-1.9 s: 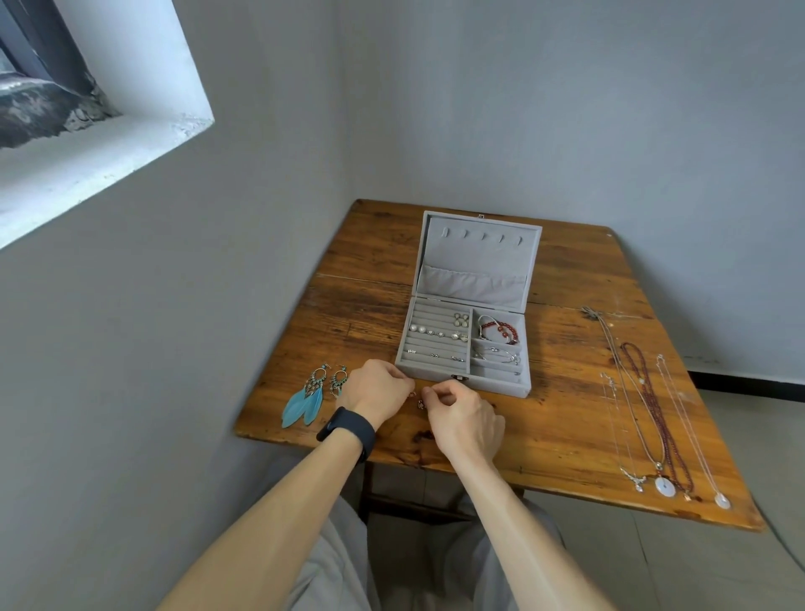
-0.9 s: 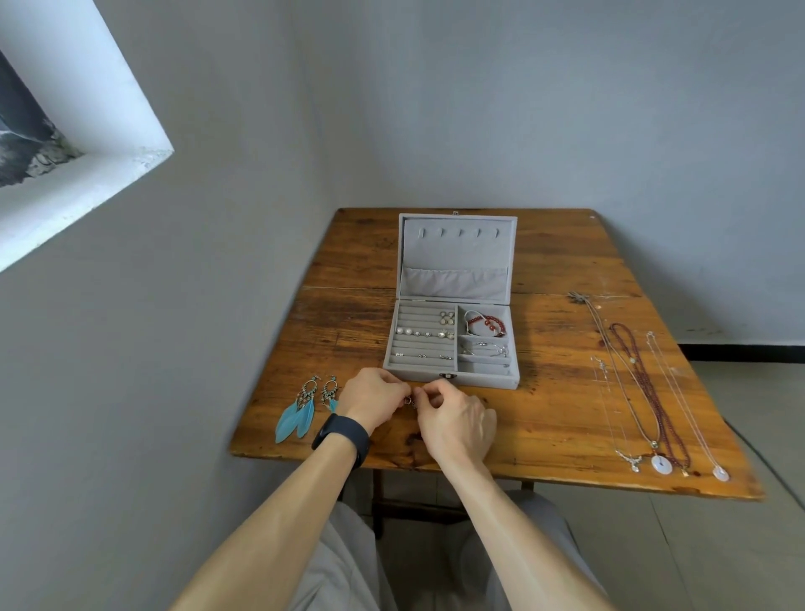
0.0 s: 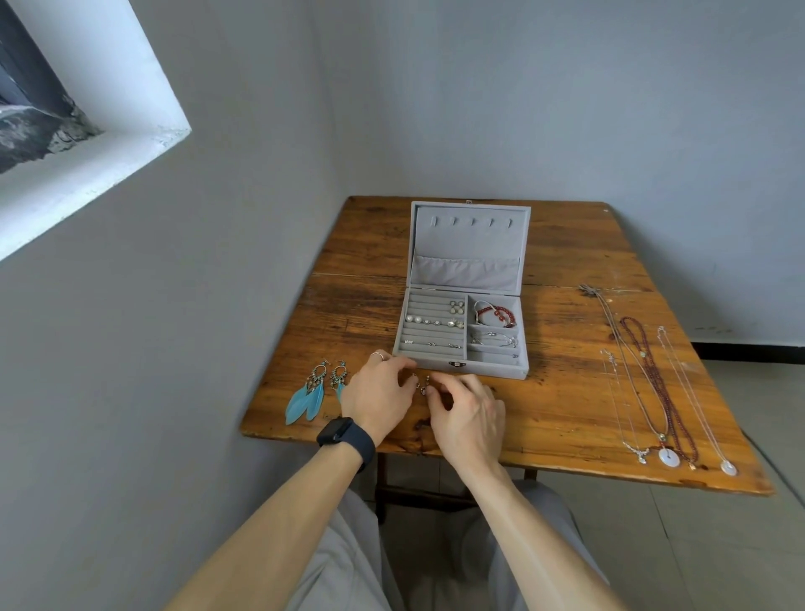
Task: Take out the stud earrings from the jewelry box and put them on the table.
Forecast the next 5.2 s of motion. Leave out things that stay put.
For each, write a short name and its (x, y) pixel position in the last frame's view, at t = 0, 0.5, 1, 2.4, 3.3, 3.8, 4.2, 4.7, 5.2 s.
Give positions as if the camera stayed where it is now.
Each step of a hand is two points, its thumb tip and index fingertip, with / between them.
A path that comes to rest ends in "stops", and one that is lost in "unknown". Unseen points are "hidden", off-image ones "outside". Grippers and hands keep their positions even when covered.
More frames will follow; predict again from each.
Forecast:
gold and pale bead earring: (460, 307) (460, 307) (460, 307) hidden (492, 398) (485, 402) (476, 410) (465, 404) (464, 393)
gold and pale bead earring: (453, 306) (453, 306) (453, 306) hidden hidden hidden (444, 409) (456, 402) (455, 392)
left hand: (415, 368)/(414, 356) (415, 370)/(415, 359) (415, 378)/(414, 361) (445, 297)/(446, 298) (443, 296)/(447, 299) (459, 291)/(458, 292) (448, 393)/(449, 395) (452, 378)/(456, 381) (457, 373)/(458, 371)
right hand: (432, 389)/(436, 375) (434, 389)/(435, 372) (432, 388)/(434, 370) (461, 298)/(458, 297) (496, 393)/(494, 391) (490, 397)/(488, 394) (481, 404)/(479, 403) (464, 385)/(461, 384) (466, 379)/(464, 372)

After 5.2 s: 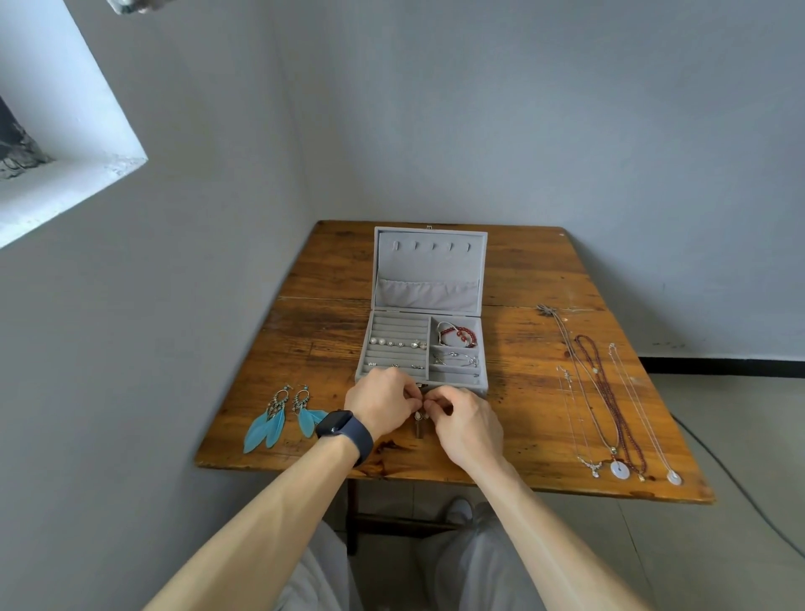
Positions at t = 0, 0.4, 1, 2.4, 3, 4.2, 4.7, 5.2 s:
large pearl stud earring: (415, 344) (415, 344) (415, 344) (409, 357) (466, 421) (462, 415) stops
large pearl stud earring: (374, 340) (374, 340) (374, 340) (374, 340) hidden (457, 415) stops
left hand: (419, 394)/(420, 392) (419, 392)/(421, 390) (364, 425)/(349, 387) (359, 428)/(341, 394) (372, 335)/(376, 325) (452, 408)/(449, 396) stops
right hand: (428, 400)/(427, 392) (430, 399)/(429, 390) (441, 441)/(443, 423) (407, 367)/(402, 363) (469, 431)/(469, 421) (467, 416)/(466, 410) stops

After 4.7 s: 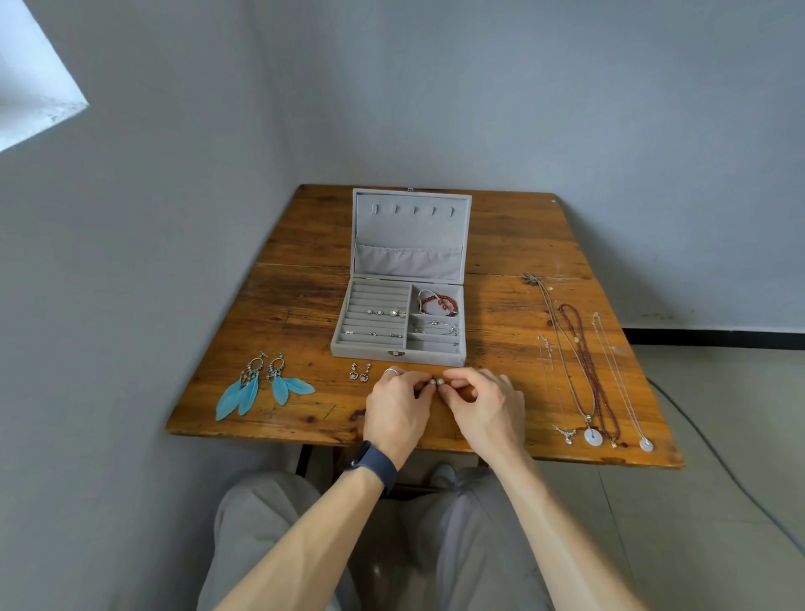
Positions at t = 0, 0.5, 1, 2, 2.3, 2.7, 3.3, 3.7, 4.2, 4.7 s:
silver ornate pearl earring: (395, 312) (395, 312) (395, 312) (389, 313) (387, 313) (414, 349) (451, 398) (450, 397) (455, 396) (500, 389)
silver ornate pearl earring: (385, 312) (385, 312) (385, 312) hidden hidden hidden hidden hidden (398, 312) (467, 377)
left hand: (427, 376)/(427, 366) (426, 378)/(427, 365) (382, 392)/(385, 370) (330, 383)/(315, 349) (330, 383)/(314, 348) (330, 383)/(315, 349) (362, 334)/(355, 315) (402, 309)/(405, 301) (395, 312)/(395, 304) (468, 367)/(470, 352)
right hand: (442, 384)/(445, 373) (443, 386)/(446, 376) (449, 398)/(453, 383) (395, 310)/(399, 299) (393, 312)/(394, 304) (418, 354)/(415, 350) (450, 403)/(450, 404) (450, 398)/(452, 402) (453, 398)/(452, 401) (500, 389)/(499, 388)

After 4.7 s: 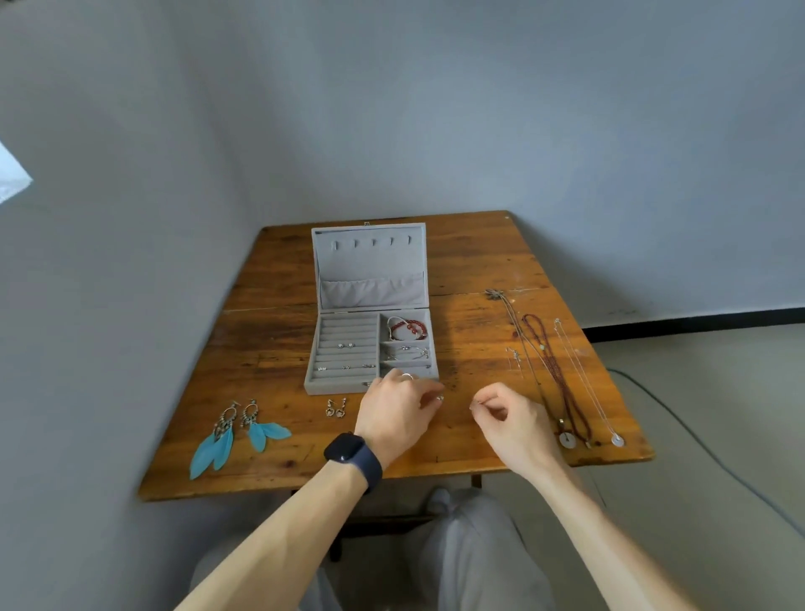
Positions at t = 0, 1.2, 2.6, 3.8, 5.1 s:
small pearl stud earring: (350, 345) (350, 345) hidden (408, 423) (407, 426)
left hand: (440, 389)/(441, 373) (443, 397)/(450, 386) (300, 424)/(287, 393) (304, 424)/(292, 393) (332, 334)/(330, 338)
right hand: (474, 406)/(473, 405) (464, 409)/(462, 395) (347, 340)/(347, 331) (414, 429)/(405, 419) (409, 428)/(402, 423)

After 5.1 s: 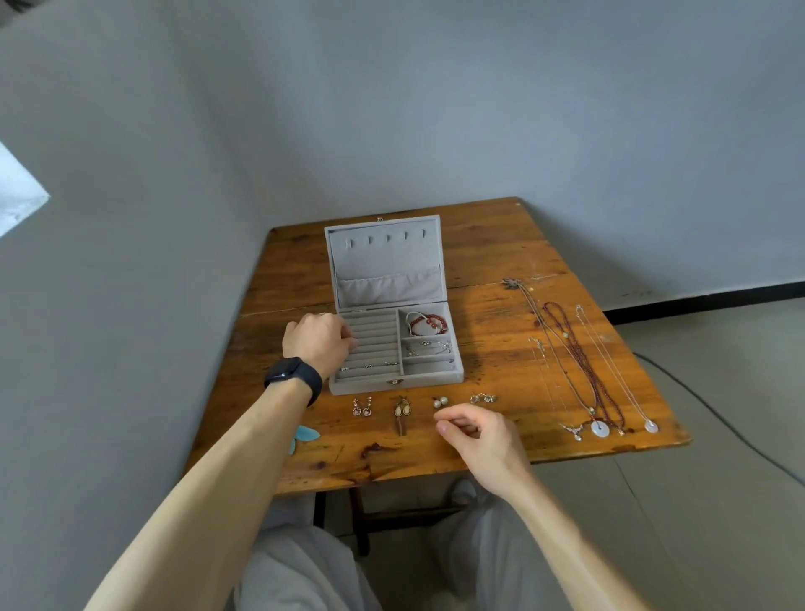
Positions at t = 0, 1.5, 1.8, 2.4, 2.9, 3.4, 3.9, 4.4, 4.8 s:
small pearl stud earring: (436, 422) (362, 454) stops
tiny silver stud earring: hidden (343, 371) (343, 371) (343, 371) (343, 371) (348, 374) (352, 378) (357, 382) (419, 431)
left hand: (353, 333)/(351, 337) (355, 451)/(351, 442) (356, 451)/(353, 439) (336, 449)/(342, 433) (313, 432)/(305, 396) (312, 433)/(302, 398) (312, 433)/(301, 396) (312, 435)/(302, 397) (318, 417)/(313, 397)
right hand: (438, 424)/(432, 420) (364, 451)/(363, 445) (365, 451)/(365, 443) (366, 454)/(364, 444) (363, 376)/(360, 367) (343, 368)/(344, 360) (347, 367)/(352, 355) (361, 381)/(359, 381) (424, 439)/(415, 436)

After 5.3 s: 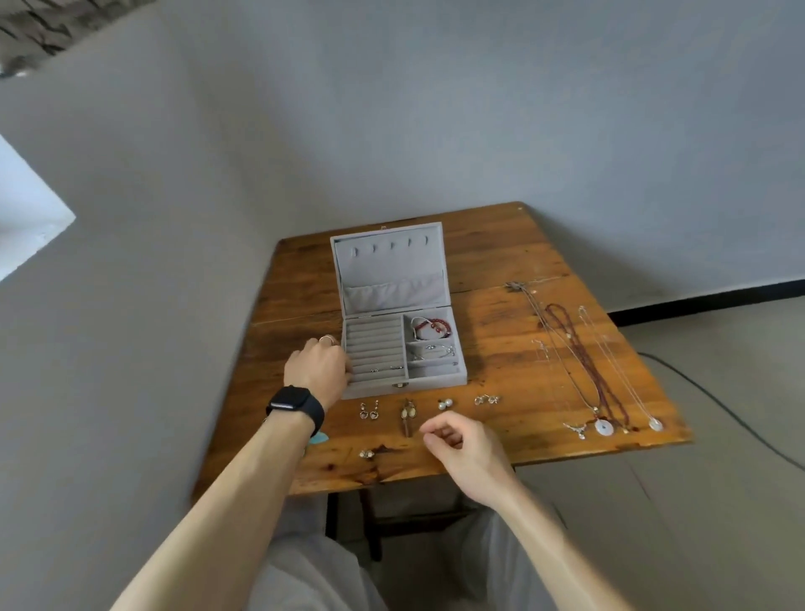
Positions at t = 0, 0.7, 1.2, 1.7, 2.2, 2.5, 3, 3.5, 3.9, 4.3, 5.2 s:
tiny silver stud earring: (421, 433) (422, 435) (412, 448) stops
tiny crystal stud earring: hidden hidden hidden hidden (396, 369) (396, 369) (396, 369) (396, 369) (388, 370) (380, 370) (457, 425)
left hand: (348, 366)/(347, 362) (347, 369)/(350, 365) (400, 446)/(402, 444) (403, 446)/(402, 441) (407, 444)/(407, 437) (405, 444)/(408, 438) (371, 439)/(371, 417) (331, 438)/(322, 405) (330, 439)/(323, 407) (329, 439)/(322, 406) (337, 430)/(330, 413)
right hand: (424, 434)/(419, 433) (424, 437)/(418, 436) (417, 449)/(412, 442) (418, 451)/(416, 441) (418, 451)/(416, 440) (417, 450)/(414, 444) (422, 457)/(417, 443) (398, 399)/(392, 385) (375, 366)/(377, 357) (375, 366)/(376, 362) (455, 435)/(454, 426)

